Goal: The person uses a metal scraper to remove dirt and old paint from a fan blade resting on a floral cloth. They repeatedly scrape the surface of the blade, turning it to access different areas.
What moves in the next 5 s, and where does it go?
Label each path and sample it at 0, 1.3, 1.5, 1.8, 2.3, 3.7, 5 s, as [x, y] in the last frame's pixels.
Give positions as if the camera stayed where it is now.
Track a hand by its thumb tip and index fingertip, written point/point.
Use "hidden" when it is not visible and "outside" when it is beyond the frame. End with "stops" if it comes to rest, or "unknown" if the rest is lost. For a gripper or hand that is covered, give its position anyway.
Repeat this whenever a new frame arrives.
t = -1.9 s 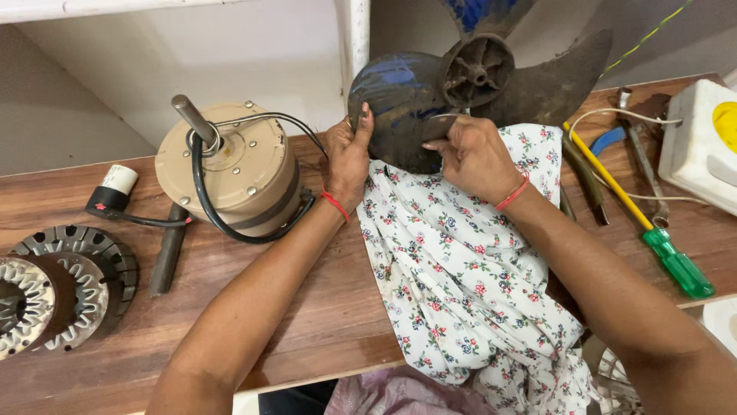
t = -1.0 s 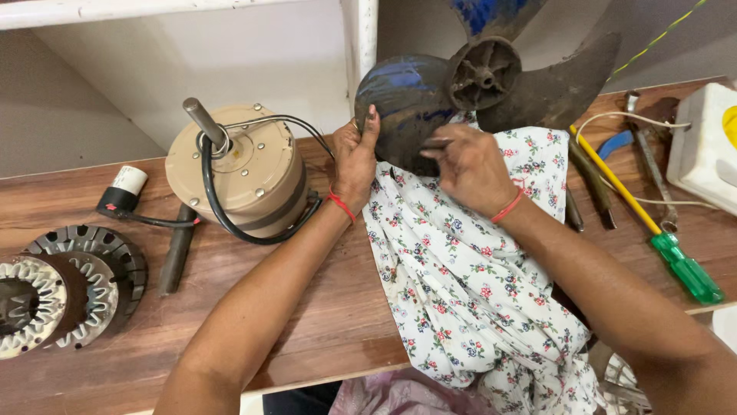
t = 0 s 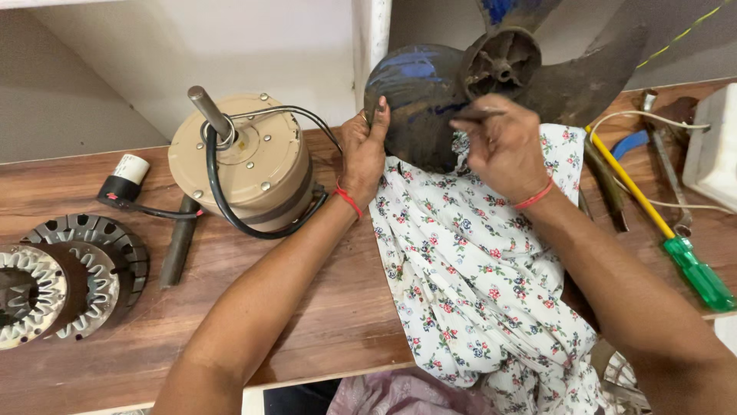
flat metal scraper: [477, 113] [428, 147] [486, 106] [471, 120] [452, 133] [453, 118] [418, 152]
left hand: [385, 103]/[400, 118] [382, 106]/[398, 115] [383, 106]/[399, 117] [383, 105]/[396, 126] [385, 102]/[389, 132] [385, 107]/[401, 116] [387, 104]/[396, 126]
right hand: [467, 130]/[466, 131] [445, 161]/[455, 165] [455, 122]/[454, 122] [451, 128]/[445, 126] [443, 139]/[453, 149] [430, 128]/[434, 133] [423, 165]/[414, 159]

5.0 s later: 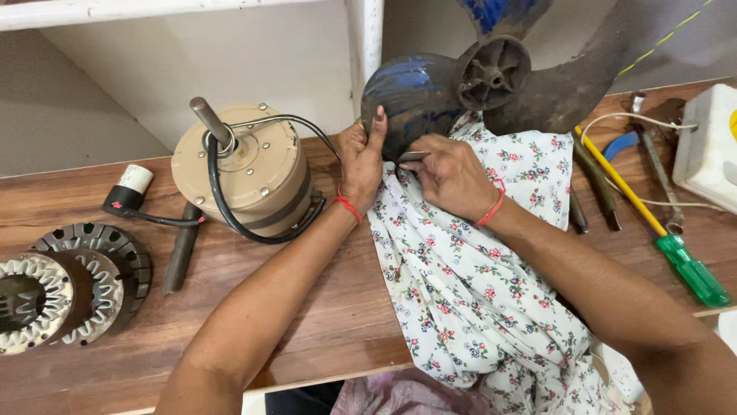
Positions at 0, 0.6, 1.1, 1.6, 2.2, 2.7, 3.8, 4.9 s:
dirty blue three-blade fan propeller: [492, 74] [501, 34] [475, 48] [454, 59] [453, 51] [456, 55] stops
flat metal scraper: [413, 157] [476, 114] [493, 100] [507, 78] [506, 87] [508, 71] [478, 131] [506, 92]
left hand: [383, 110]/[392, 132] [362, 51]/[370, 66] unknown
right hand: [419, 170]/[410, 164] [468, 152]/[498, 151] [480, 141]/[496, 145] [478, 111]/[491, 117] [479, 95]/[479, 88] [469, 92]/[479, 93] [462, 149]/[464, 146] [483, 106]/[479, 105]

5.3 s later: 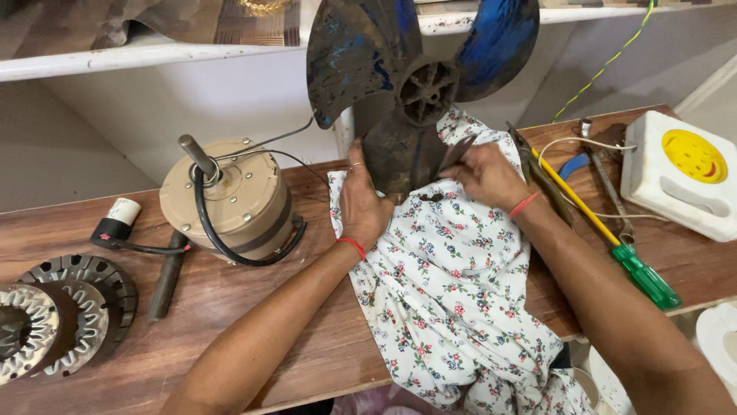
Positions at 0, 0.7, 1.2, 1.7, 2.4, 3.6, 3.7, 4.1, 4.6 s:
flat metal scraper: [455, 154] [521, 102] [493, 125] [480, 130] [464, 137] [448, 142] [445, 142] [439, 162] [467, 144]
left hand: [400, 194]/[355, 137] [385, 139]/[378, 124] [374, 131]/[365, 107] [383, 158]/[372, 137] [384, 161]/[373, 141] [382, 163]/[373, 146] [383, 162]/[374, 146] [381, 162]/[370, 148] [382, 161]/[371, 141]
right hand: [449, 168]/[452, 165] [492, 116]/[491, 120] [467, 139]/[466, 132] [450, 135]/[449, 134] [443, 143]/[442, 140] [438, 154]/[433, 152] [441, 160]/[436, 159] [444, 179]/[454, 183] [442, 141]/[437, 137]

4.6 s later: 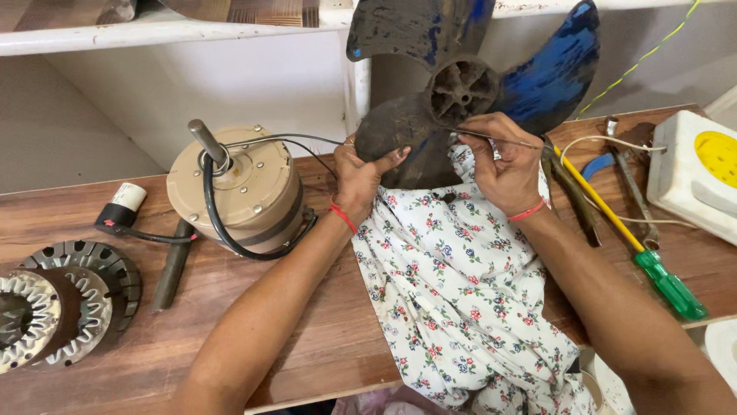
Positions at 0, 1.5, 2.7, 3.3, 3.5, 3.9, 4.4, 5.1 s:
dirty blue three-blade fan propeller: [462, 92] [467, 87] [467, 90] [467, 90] [469, 92] [487, 83] [467, 69] [472, 102]
flat metal scraper: [495, 138] [472, 131] [487, 129] [444, 159] [424, 181] [519, 116] [512, 119] [468, 143]
left hand: [403, 153]/[392, 132] [406, 153]/[393, 131] [410, 155]/[397, 132] [389, 134]/[394, 132] [390, 135]/[396, 136] [412, 146]/[401, 118] [394, 131]/[381, 110] [395, 143]/[386, 126]
right hand: [469, 135]/[464, 131] [450, 134]/[451, 132] [456, 133]/[458, 133] [436, 170]/[431, 169] [430, 192]/[423, 187] [480, 133]/[480, 131] [471, 140]/[473, 136] [454, 156]/[451, 157]

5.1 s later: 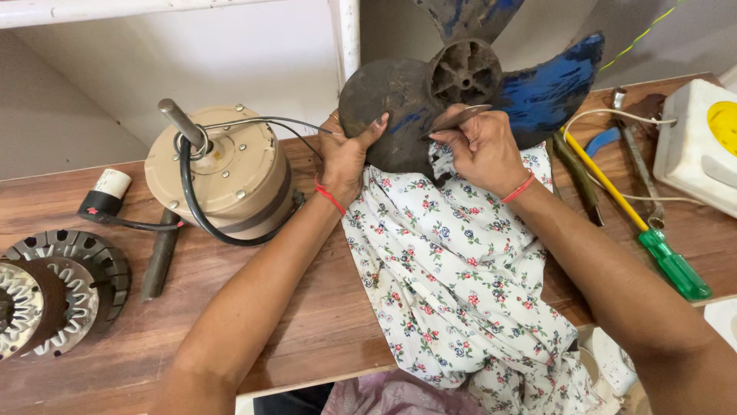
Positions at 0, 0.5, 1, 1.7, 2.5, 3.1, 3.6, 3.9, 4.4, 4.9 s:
flat metal scraper: [459, 119] [435, 140] [475, 108] [444, 128] [461, 108] [421, 146] [481, 107] [467, 113] [486, 97] [457, 117]
right hand: [445, 134]/[442, 135] [444, 166]/[429, 157] [448, 115]/[449, 115] [438, 149]/[456, 153] [446, 118]/[441, 117] [429, 167]/[444, 168] [458, 113]/[458, 113] [452, 125]/[449, 125] [453, 119]/[450, 114] [438, 130]/[437, 131]

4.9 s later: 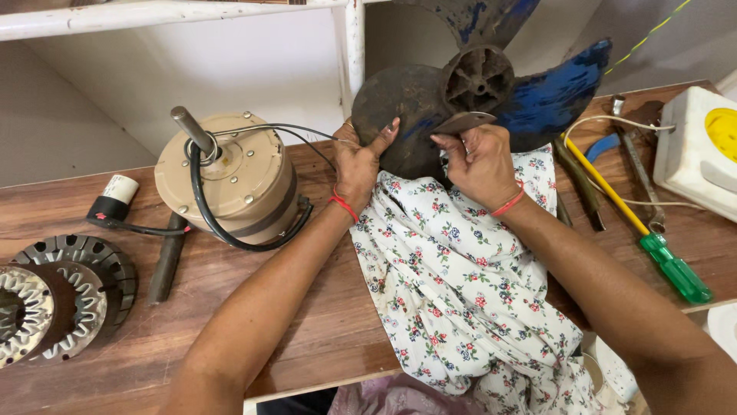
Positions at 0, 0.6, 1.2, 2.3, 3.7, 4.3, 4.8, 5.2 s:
dirty blue three-blade fan propeller: [478, 81] [478, 78] [475, 69] [477, 67] stops
flat metal scraper: [462, 123] [450, 141] [466, 133] [511, 94] [461, 141] [497, 113] [510, 89] [500, 96]
left hand: [395, 127]/[390, 112] [379, 111]/[370, 102] [390, 96]/[385, 85] [400, 123]/[405, 115] [396, 122]/[404, 117] stops
right hand: [443, 136]/[443, 137] [438, 161]/[436, 158] [441, 150]/[440, 144] [476, 103]/[472, 105] [444, 144]/[441, 146] [466, 118]/[465, 122] [473, 105]/[484, 114] [463, 111]/[462, 110]

